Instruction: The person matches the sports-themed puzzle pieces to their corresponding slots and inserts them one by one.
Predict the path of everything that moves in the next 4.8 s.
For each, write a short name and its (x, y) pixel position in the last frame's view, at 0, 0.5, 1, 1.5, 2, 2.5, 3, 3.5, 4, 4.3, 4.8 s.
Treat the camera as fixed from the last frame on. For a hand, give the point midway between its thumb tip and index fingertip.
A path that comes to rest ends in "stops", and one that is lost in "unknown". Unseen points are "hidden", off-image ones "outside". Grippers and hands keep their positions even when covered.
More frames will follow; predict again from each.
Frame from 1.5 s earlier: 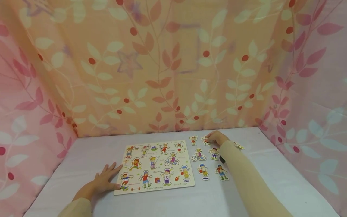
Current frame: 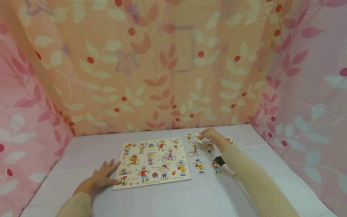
red-shirted soccer player puzzle piece: (199, 137) (189, 139) (183, 142) (178, 143) (172, 144) (166, 145) (162, 146) stops
right hand: (199, 137) (190, 140) (183, 141) (177, 142) (171, 142) (166, 143) (161, 144) (160, 145) (160, 145) (166, 140) (176, 135)

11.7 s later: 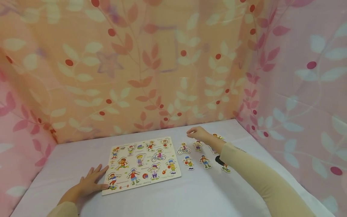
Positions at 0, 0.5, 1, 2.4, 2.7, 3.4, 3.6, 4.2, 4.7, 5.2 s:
orange-shirted runner puzzle piece: (218, 137) (218, 137) (218, 137) (217, 137) (218, 138) (221, 138) (220, 140) (212, 143) (203, 144) (195, 145)
right hand: (187, 135) (200, 131) (213, 132) (218, 138) (218, 139) (221, 139) (219, 141) (211, 145) (203, 145) (194, 145)

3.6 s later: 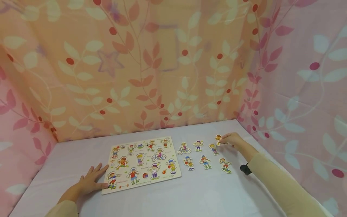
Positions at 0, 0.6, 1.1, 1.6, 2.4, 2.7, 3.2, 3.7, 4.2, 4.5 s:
orange-shirted runner puzzle piece: (221, 140) (212, 143) (204, 144) (195, 145) (180, 147) (177, 149) (169, 150) (163, 151) (157, 153) (151, 155)
right hand: (220, 141) (212, 145) (204, 145) (194, 145) (179, 147) (175, 149) (169, 151) (163, 152) (156, 154) (149, 157)

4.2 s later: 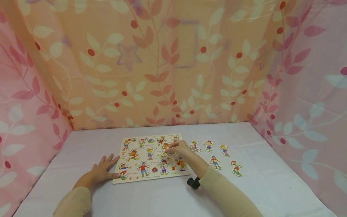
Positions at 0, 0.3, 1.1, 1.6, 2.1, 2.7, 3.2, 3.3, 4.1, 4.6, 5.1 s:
orange-shirted runner puzzle piece: (168, 149) (162, 150) (149, 153) (143, 152) (135, 155) stops
right hand: (166, 151) (159, 152) (147, 154) (139, 153) (134, 155) (132, 157) (134, 155) (135, 155) (150, 150) (161, 149) (172, 148)

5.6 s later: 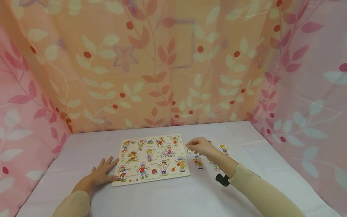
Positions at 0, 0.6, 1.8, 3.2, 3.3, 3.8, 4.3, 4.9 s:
purple-shirted golfer puzzle piece: (224, 149) (224, 149) (224, 149) (226, 147) (225, 147) (220, 146) (208, 145) (197, 145)
right hand: (186, 147) (205, 149) (224, 149) (227, 149) (226, 149) (220, 147) (208, 147) (198, 147)

